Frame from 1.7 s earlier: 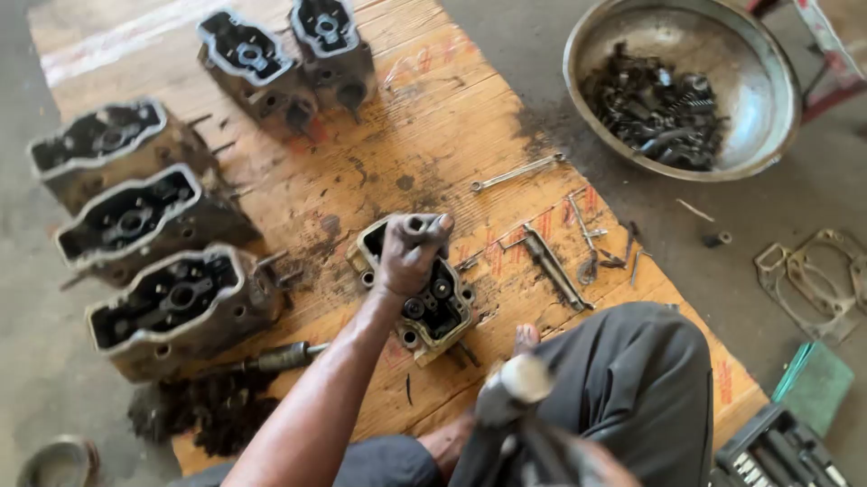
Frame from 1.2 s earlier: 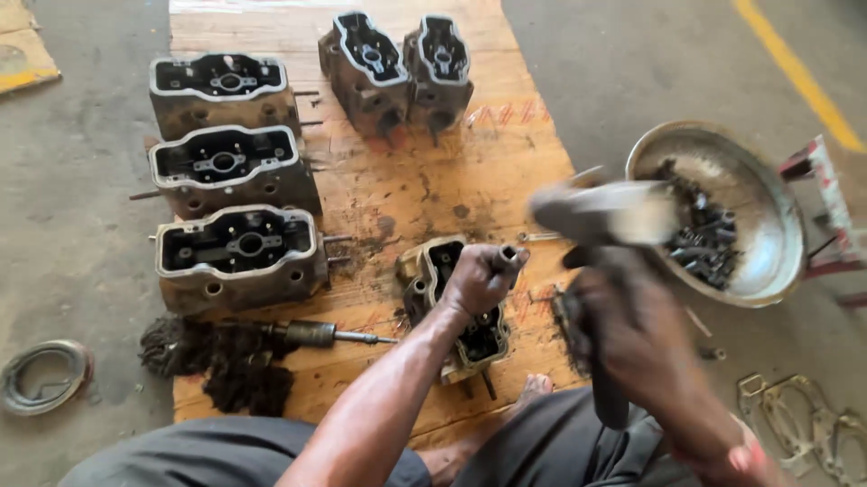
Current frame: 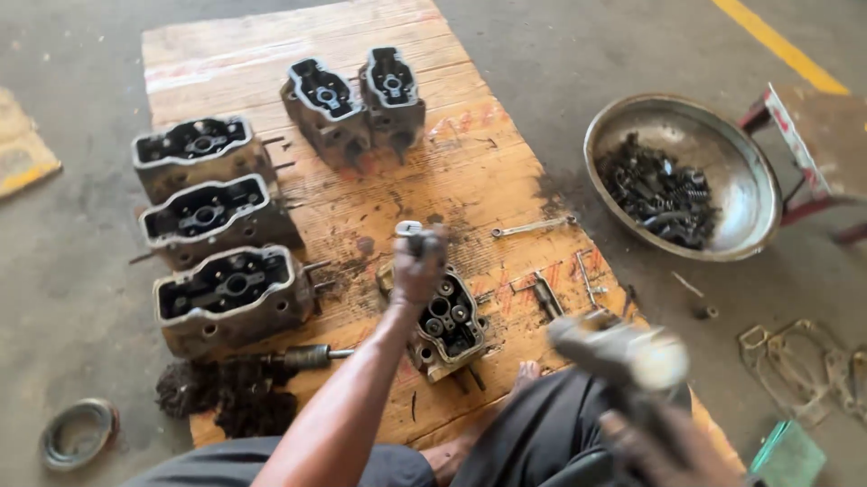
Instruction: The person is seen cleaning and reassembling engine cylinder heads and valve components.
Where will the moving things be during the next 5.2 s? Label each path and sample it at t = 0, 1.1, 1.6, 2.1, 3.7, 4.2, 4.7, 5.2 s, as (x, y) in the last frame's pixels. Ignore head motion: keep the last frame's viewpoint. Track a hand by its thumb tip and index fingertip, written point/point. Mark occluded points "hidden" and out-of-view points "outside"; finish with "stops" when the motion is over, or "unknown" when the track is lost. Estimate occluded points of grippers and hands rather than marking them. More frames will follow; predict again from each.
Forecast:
steel hammer with black handle: (626, 372) (462, 475) (449, 469) hidden hidden hidden hidden (461, 466)
T-handle socket wrench: (410, 237) (447, 285) (447, 284) (435, 255) (513, 229) (642, 66) (436, 225) (455, 252)
left hand: (438, 235)/(440, 244) (452, 297)/(441, 280) (445, 302)/(437, 281) (435, 277)/(420, 269) (525, 249)/(505, 241) (688, 90)/(650, 90) (466, 224)/(475, 232) (489, 247)/(489, 273)
right hand: (613, 424)/(637, 400) outside/(498, 477) outside/(480, 469) unknown

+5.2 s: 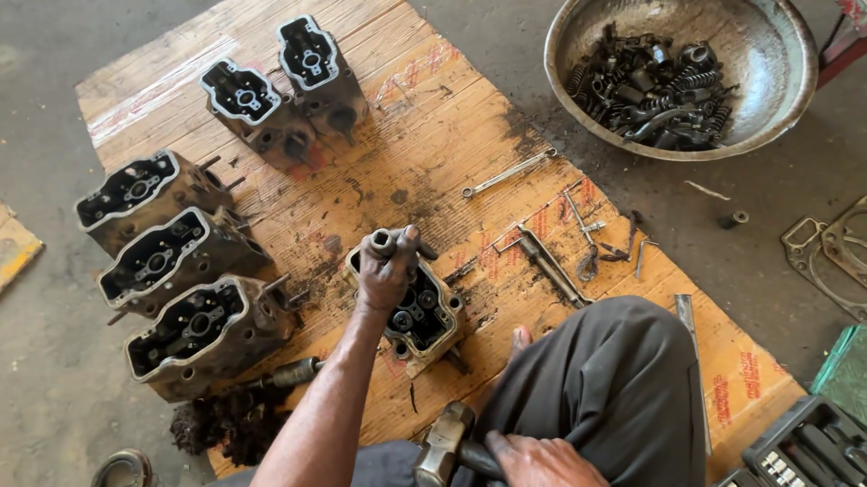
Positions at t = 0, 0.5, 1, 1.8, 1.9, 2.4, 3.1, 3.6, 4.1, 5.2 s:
steel hammer with black handle: (458, 450) (462, 222) (514, 297) (566, 372) (492, 408) (391, 435) (391, 435) (391, 435) (391, 435) (398, 436)
T-handle socket wrench: (382, 245) (412, 240) (414, 233) (335, 226) (294, 253) (324, 320) (319, 325) (328, 326) (308, 331) (384, 307)
pair of valve springs with retainers: hidden hidden hidden (412, 285) (412, 285) (412, 285) (466, 221) (725, 34) hidden hidden
left hand: (414, 229)/(428, 253) (426, 228)/(437, 242) (421, 235)/(423, 242) (367, 222)/(384, 227) (331, 243)/(351, 255) (332, 313)/(343, 327) (329, 318)/(336, 325) (346, 315)/(354, 324) (336, 319)/(354, 324) (413, 286)/(420, 310)
right hand: (508, 463)/(499, 442) (474, 283)/(471, 292) (422, 263)/(428, 276) (579, 424)/(578, 375) (528, 453)/(516, 402) (430, 424)/(424, 387) (464, 239)/(454, 210) (690, 65)/(709, 41) (445, 454)/(439, 421) (417, 474)/(418, 440)

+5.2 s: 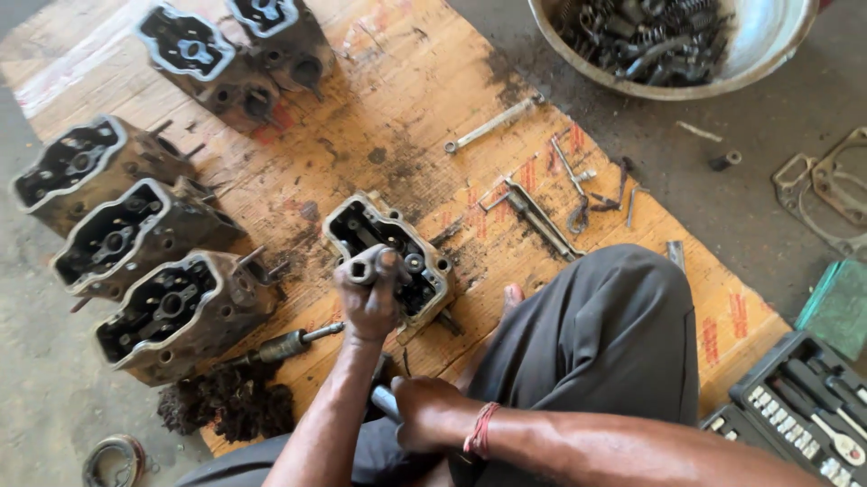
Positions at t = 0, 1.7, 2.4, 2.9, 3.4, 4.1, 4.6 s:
steel hammer with black handle: (386, 399) hidden (396, 414) (380, 390) stops
T-handle socket wrench: (360, 272) (403, 277) (210, 324) (322, 299) (322, 299) (325, 288) (326, 292)
valve spring with retainer: (390, 287) (390, 287) (390, 287) (390, 287) (401, 246) hidden hidden
left hand: (390, 249)/(400, 273) (427, 273)/(424, 263) (243, 297)/(268, 316) (332, 291)/(333, 298) (325, 304)/(327, 297) (338, 282)/(338, 292) (338, 285)/(336, 290)

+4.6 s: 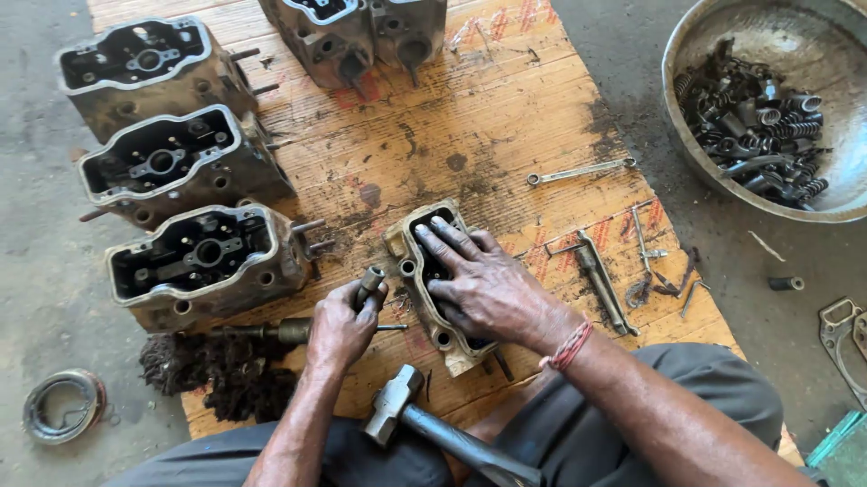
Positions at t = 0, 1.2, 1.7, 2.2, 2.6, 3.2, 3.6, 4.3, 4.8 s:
steel hammer with black handle: (417, 418) (417, 418) (417, 418) (417, 418) (417, 418) (417, 418) (402, 423) (401, 422) (462, 464)
T-handle socket wrench: (367, 288) (360, 290) (350, 283) (349, 279) (348, 281) (340, 278) (360, 290) (512, 265) (520, 266)
left hand: (385, 286)/(376, 288) (378, 287)/(375, 291) (367, 285)/(367, 285) (365, 276)/(362, 288) (362, 279)/(356, 292) (358, 268)/(357, 285) (402, 277)/(416, 280) (548, 265)/(537, 287) (552, 260)/(537, 293)
right hand: (442, 305)/(437, 287) (447, 298)/(431, 288) (434, 284)/(429, 269) (435, 285)/(415, 278) (662, 176)/(659, 169) (570, 320)/(546, 286) (418, 440)/(416, 390) (401, 449)/(419, 421) outside/(490, 453)

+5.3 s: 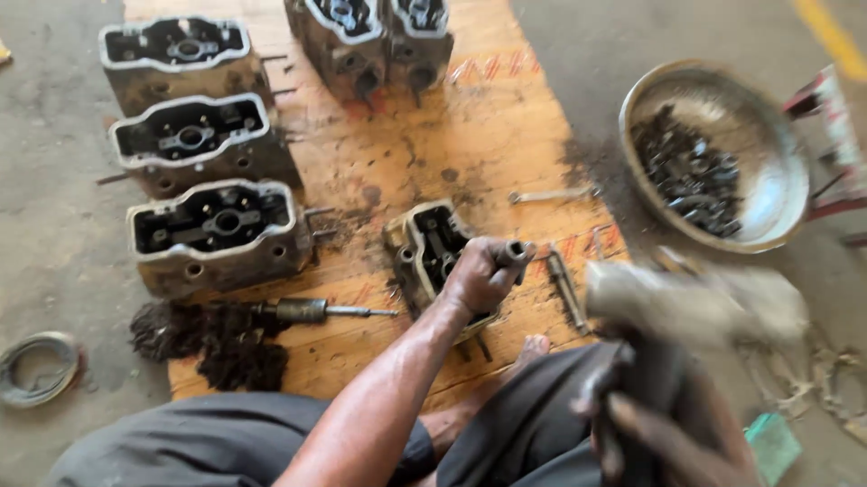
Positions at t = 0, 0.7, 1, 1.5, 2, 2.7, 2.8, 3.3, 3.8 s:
steel hammer with black handle: (677, 331) (583, 239) (668, 250) (804, 266) (657, 306) (622, 329) stops
T-handle socket wrench: (511, 253) (505, 250) (515, 255) (480, 286) (343, 281) (383, 352) stops
valve spring with retainer: (481, 279) (481, 279) (481, 279) (481, 279) (481, 279) (481, 279) (488, 285) (564, 245) (770, 166)
left hand: (531, 254)/(513, 280) (516, 262)/(508, 275) (522, 262)/(508, 273) (502, 264)/(486, 280) (371, 275)/(367, 306) (352, 321)/(337, 315) (351, 316)/(338, 312) (382, 305)/(371, 303) (450, 338)/(432, 332)
right hand: (621, 416)/(621, 331) (565, 294)/(576, 281) (707, 294)/(701, 313) (759, 320)/(753, 360) (662, 338)/(674, 323) (496, 310)/(497, 269) (480, 309)/(486, 281) (565, 257)/(574, 245) (740, 173)/(756, 168)

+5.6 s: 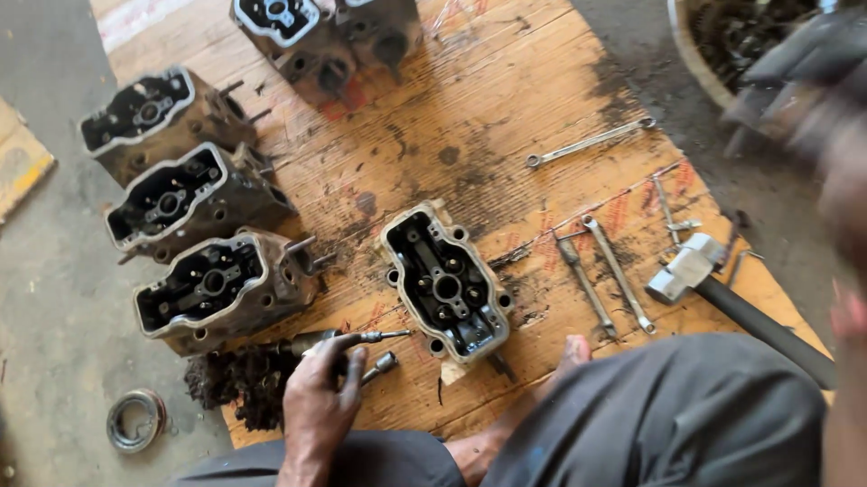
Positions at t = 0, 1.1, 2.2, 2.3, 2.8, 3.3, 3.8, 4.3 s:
engine cylinder head: (444, 285) (444, 285) (440, 286) (437, 288) (418, 332) (425, 333) (426, 328) (426, 289)
left hand: (356, 349)/(348, 336) (363, 381)/(352, 366) (387, 230)/(398, 219) (391, 234)/(396, 223) (341, 313)/(350, 306) (370, 339)/(334, 323) (393, 353)/(349, 326) (390, 286)/(327, 273)

